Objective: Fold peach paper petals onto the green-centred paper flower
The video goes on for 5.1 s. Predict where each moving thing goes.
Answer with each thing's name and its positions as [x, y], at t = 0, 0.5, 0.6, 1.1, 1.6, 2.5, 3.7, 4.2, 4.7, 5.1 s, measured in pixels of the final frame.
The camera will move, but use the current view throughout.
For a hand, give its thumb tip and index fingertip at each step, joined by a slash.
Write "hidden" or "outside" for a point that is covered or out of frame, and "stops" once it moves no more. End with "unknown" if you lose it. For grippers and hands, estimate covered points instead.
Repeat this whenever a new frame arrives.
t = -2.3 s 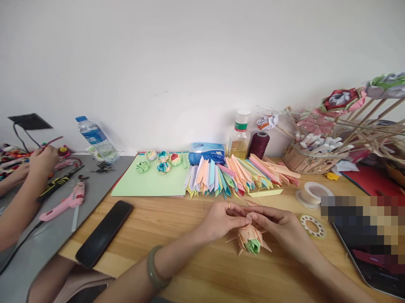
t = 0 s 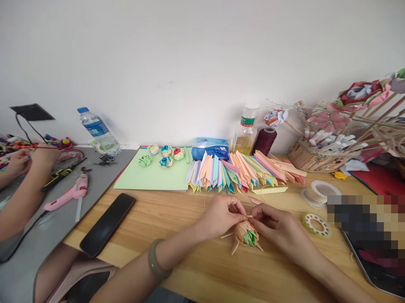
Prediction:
peach paper flower with green centre: [247, 233] [256, 229] [258, 232] [251, 207] [253, 218] [253, 216] [256, 233] [246, 237] [251, 238] [249, 243]
left hand: [247, 218]/[246, 219] [262, 240]/[269, 210] [263, 245]/[272, 212] [255, 229]/[254, 186] [254, 207]/[256, 212] [253, 205]/[252, 214] [241, 204]/[248, 206] [240, 256]/[261, 234] [247, 232]/[254, 228] [231, 212]/[248, 212]
right hand: [249, 218]/[252, 225] [267, 217]/[261, 221] [268, 216]/[262, 220] [263, 204]/[262, 216] [262, 210]/[263, 225] [263, 212]/[266, 224] [260, 222]/[256, 219] [283, 225]/[283, 229] [270, 220]/[267, 223] [261, 254]/[246, 255]

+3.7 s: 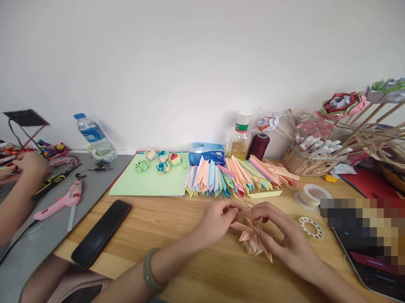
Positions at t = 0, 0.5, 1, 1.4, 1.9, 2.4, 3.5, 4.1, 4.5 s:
peach paper flower with green centre: [252, 237] [242, 242] [246, 243] [245, 248] [252, 240] [254, 233] [250, 233] [250, 241] [250, 243]
left hand: [237, 209]/[244, 210] [236, 261]/[256, 238] [243, 237]/[250, 232] [227, 217]/[244, 216] [242, 219]/[249, 212] [247, 221]/[246, 220] [250, 223]/[250, 214] [254, 234]/[244, 221] [255, 237]/[247, 229]
right hand: [255, 226]/[251, 223] [276, 229]/[276, 233] [264, 224]/[261, 227] [256, 259]/[241, 260] [255, 219]/[252, 218] [249, 219]/[246, 214] [250, 217]/[256, 220] [249, 223]/[253, 225] [248, 224]/[252, 228]

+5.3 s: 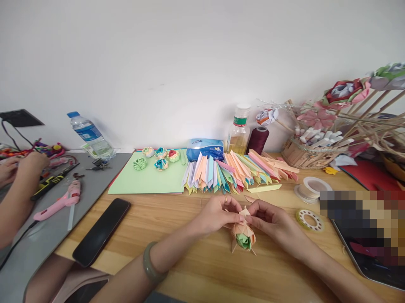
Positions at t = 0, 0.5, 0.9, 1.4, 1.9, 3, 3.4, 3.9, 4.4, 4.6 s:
peach paper flower with green centre: [244, 232] [243, 230] [246, 231] [250, 230] [244, 212] [244, 216] [244, 231] [249, 221] [248, 210] [246, 212]
left hand: [248, 220]/[241, 214] [240, 214]/[240, 216] [244, 219]/[241, 214] [247, 211]/[246, 207] [242, 209]/[245, 213] [239, 199]/[235, 199] [251, 213]/[245, 209] [247, 216]/[252, 206] [245, 214]/[245, 219] [244, 214]/[247, 222]
right hand: [245, 215]/[248, 220] [249, 217]/[249, 221] [252, 218]/[252, 223] [258, 221]/[250, 222] [251, 206]/[253, 215] [263, 195]/[262, 201] [248, 214]/[239, 208] [253, 210]/[247, 202] [256, 221]/[253, 217] [261, 218]/[250, 214]

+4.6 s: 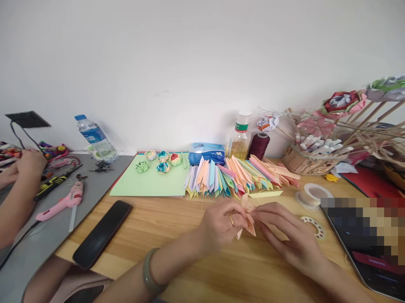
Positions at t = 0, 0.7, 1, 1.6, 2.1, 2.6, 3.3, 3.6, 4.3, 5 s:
peach paper flower with green centre: [247, 218] [251, 243] [253, 244] [248, 242] [247, 251] [249, 250] [247, 244] [249, 244] [254, 238] [243, 216]
left hand: [245, 219]/[248, 227] [254, 232]/[246, 225] [254, 230]/[247, 224] [252, 232]/[245, 223] [248, 236]/[245, 228] [248, 235]/[243, 228] [245, 231]/[239, 222] [244, 229]/[239, 225] [253, 258]/[267, 230] [247, 234]/[246, 210]
right hand: [262, 224]/[251, 219] [252, 230]/[259, 233] [250, 226]/[254, 227] [245, 226]/[250, 227] [247, 233]/[248, 232] [246, 230]/[248, 231] [241, 226]/[246, 228] [246, 226]/[248, 231] [266, 224]/[264, 231] [252, 214]/[257, 224]

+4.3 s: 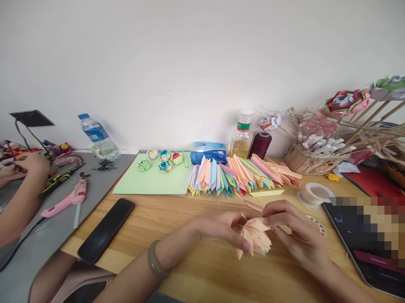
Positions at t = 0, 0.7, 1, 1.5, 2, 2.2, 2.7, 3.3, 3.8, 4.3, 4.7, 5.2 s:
peach paper flower with green centre: [256, 236] [244, 214] [244, 216] [244, 214] [251, 211] [250, 214] [247, 224] [246, 228] [248, 230] [247, 231] stops
left hand: [255, 254]/[269, 228] [248, 231]/[248, 209] [255, 236]/[250, 210] [258, 237]/[242, 198] [236, 194]/[247, 208] [253, 219]/[244, 205] [242, 214]/[246, 209] [246, 217]/[250, 212] [249, 222]/[248, 218] [246, 224]/[242, 220] [245, 223]/[244, 219] [247, 224]/[247, 217]
right hand: [267, 222]/[265, 229] [254, 211]/[259, 222] [255, 212]/[259, 223] [262, 207]/[254, 199] [247, 219]/[245, 208] [245, 221]/[242, 211] [249, 215]/[244, 213] [251, 218]/[250, 215] [255, 222]/[251, 215] [250, 220]/[248, 218] [250, 219]/[247, 217] [251, 218]/[253, 225]

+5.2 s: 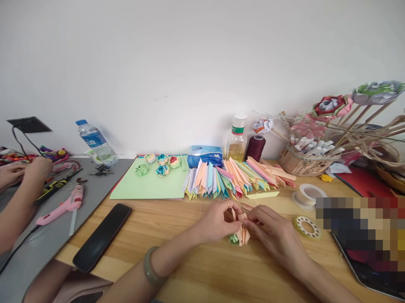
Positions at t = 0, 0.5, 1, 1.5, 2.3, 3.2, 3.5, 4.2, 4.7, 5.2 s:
peach paper flower with green centre: [240, 232] [243, 241] [244, 242] [242, 240] [241, 243] [245, 240] [246, 244] [245, 230] [243, 220] [242, 216]
left hand: [242, 226]/[242, 219] [249, 228]/[240, 222] [247, 231]/[241, 223] [246, 232]/[240, 224] [245, 229]/[239, 221] [244, 227]/[239, 220] [245, 229]/[240, 226] [241, 211]/[243, 207] [243, 218]/[245, 219] [237, 208]/[235, 211]
right hand: [247, 220]/[248, 227] [243, 228]/[247, 230] [243, 224]/[246, 228] [242, 225]/[245, 229] [239, 224]/[242, 227] [243, 223]/[245, 228] [241, 227]/[246, 231] [252, 223]/[249, 226] [247, 212]/[253, 222] [251, 209]/[254, 219]

